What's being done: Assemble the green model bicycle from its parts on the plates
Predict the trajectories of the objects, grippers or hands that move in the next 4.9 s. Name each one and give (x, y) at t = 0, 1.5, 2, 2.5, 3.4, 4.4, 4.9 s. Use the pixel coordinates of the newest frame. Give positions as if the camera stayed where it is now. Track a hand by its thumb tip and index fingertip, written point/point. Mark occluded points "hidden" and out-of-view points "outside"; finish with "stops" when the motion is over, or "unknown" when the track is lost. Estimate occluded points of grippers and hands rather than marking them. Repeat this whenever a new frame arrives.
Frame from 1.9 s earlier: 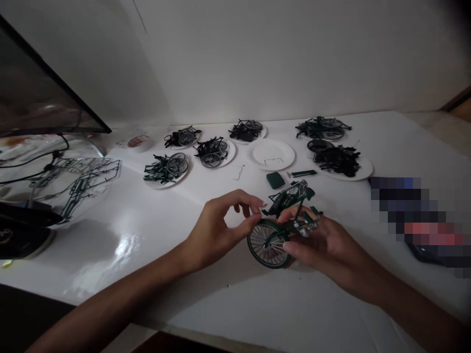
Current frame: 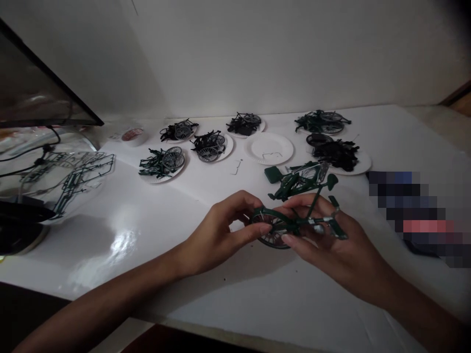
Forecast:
green model bicycle: (296, 208) (298, 189) (306, 187) (303, 188) (300, 198) (294, 198) (293, 197)
left hand: (271, 229)/(265, 216) (222, 207)/(224, 211) (280, 221)/(252, 229) (278, 218)/(259, 221) (279, 223)/(290, 221) (280, 223)/(287, 219) (280, 226)/(292, 224)
right hand: (283, 232)/(284, 210) (289, 208)/(301, 191) (291, 212)/(312, 200) (287, 211)/(305, 202) (289, 209)/(296, 190) (287, 212)/(292, 195) (283, 215)/(288, 196)

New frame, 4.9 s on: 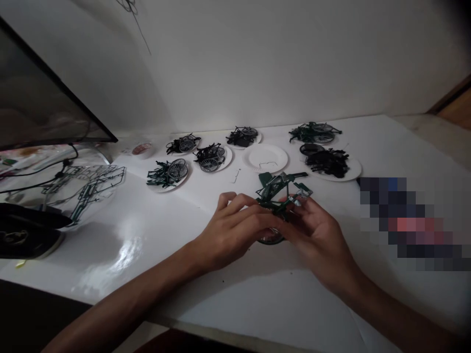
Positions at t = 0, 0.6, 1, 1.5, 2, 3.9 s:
green model bicycle: (280, 202) (279, 208) (293, 202) (306, 205) (322, 214) hidden
left hand: (270, 228)/(278, 225) (272, 238)/(284, 241) (301, 252)/(302, 252) (297, 235)/(306, 248) (315, 226)/(314, 250) unknown
right hand: (272, 217)/(277, 201) (275, 220)/(276, 207) (288, 225)/(286, 203) (301, 221)/(298, 197) (312, 227)/(305, 203) unknown

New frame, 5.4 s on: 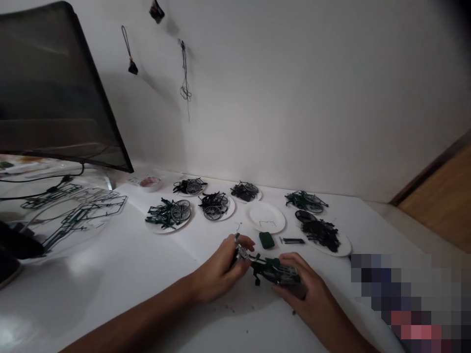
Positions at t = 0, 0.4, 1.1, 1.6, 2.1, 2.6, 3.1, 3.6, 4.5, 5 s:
green model bicycle: (266, 268) (270, 268) (268, 265) (266, 268) (260, 264) (261, 254) (253, 242) (258, 253) stops
small green pannier bag: (266, 239) (266, 239) (266, 239) (265, 237) (288, 225) (308, 243) (289, 254) (300, 250) (274, 256) (273, 253)
left hand: (249, 261)/(253, 246) (235, 288)/(247, 251) (247, 283)/(249, 249) (248, 259)/(250, 258) (243, 250)/(247, 260) (242, 239)/(245, 253) (236, 234)/(241, 248) (240, 243)/(245, 257) (240, 249)/(247, 258) (241, 248)/(247, 258)
right hand: (278, 282)/(274, 264) (277, 281)/(280, 270) (284, 288)/(282, 261) (261, 236)/(267, 237) (287, 231)/(281, 228) (314, 242)/(307, 246) (289, 251)/(282, 256) (305, 243)/(293, 249) (282, 262)/(275, 251) (280, 262)/(272, 248)

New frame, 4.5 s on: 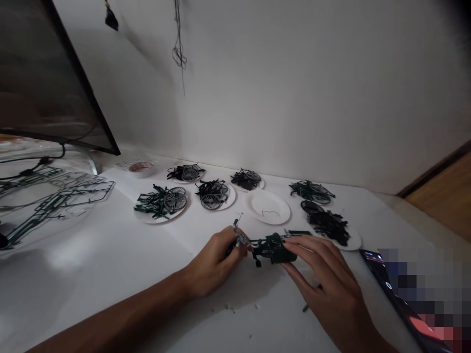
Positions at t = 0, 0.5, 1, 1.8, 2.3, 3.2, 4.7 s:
green model bicycle: (263, 248) (263, 247) (264, 246) (280, 208) (279, 188) (276, 194) (275, 195)
small green pannier bag: (281, 251) (280, 248) (286, 249) (294, 211) (289, 191) (288, 195) (288, 196)
narrow green and silver bicycle part: (298, 232) (298, 232) (307, 228) (321, 222) (297, 198) (303, 199) (269, 210)
left hand: (243, 243)/(251, 254) (244, 243)/(251, 254) (246, 241)/(249, 242) (255, 188)/(256, 195) (265, 179)/(263, 179) (267, 184)/(264, 180) (247, 222)/(244, 218)

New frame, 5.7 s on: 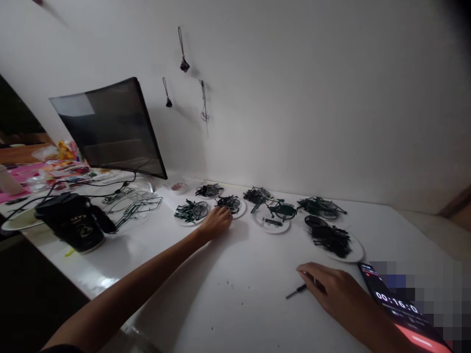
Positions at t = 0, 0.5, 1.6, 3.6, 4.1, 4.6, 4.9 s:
paper plate of black bicycle parts: (230, 207) (239, 262) (236, 268) stops
curved black fender: hidden hidden (244, 234) (286, 263) (282, 245) stops
left hand: (232, 225)/(232, 220) (224, 296)/(222, 299) (232, 238)/(235, 237) (234, 285)/(238, 265) (222, 252)/(223, 247) (227, 247)/(227, 247) (226, 234)/(224, 237)
right hand: (304, 272)/(296, 274) (312, 272)/(303, 272) (302, 281)/(296, 276) (291, 284)/(282, 267) (289, 277)/(284, 254) (234, 272)/(229, 262) (242, 274)/(235, 258)

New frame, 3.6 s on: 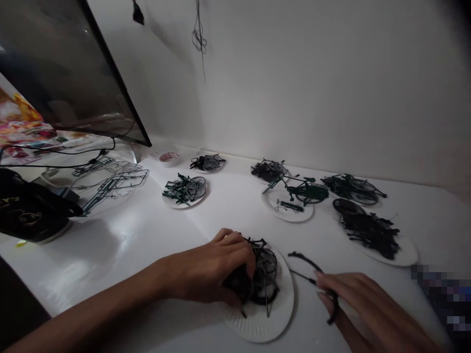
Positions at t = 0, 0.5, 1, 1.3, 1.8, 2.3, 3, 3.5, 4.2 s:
curved black fender: (322, 276) (314, 247) stops
black spoked model wheel: (237, 284) (237, 284) (237, 284) (236, 286) (254, 272) (254, 275) (254, 282) (258, 288) (255, 334)
left hand: (245, 306)/(250, 277) (225, 253)/(226, 244) (232, 244)/(233, 243) (232, 230)/(229, 232) (249, 251)/(245, 253) (251, 255)/(244, 257) (252, 261)/(243, 265) (257, 264)/(245, 269) (261, 338)/(258, 299)
right hand: (326, 303)/(314, 278) (323, 292)/(317, 259) (244, 284)/(236, 271) (254, 283)/(245, 264) (269, 275)/(274, 251) (266, 278)/(263, 250) (268, 281)/(263, 257) (272, 281)/(265, 263) (258, 345)/(249, 300)

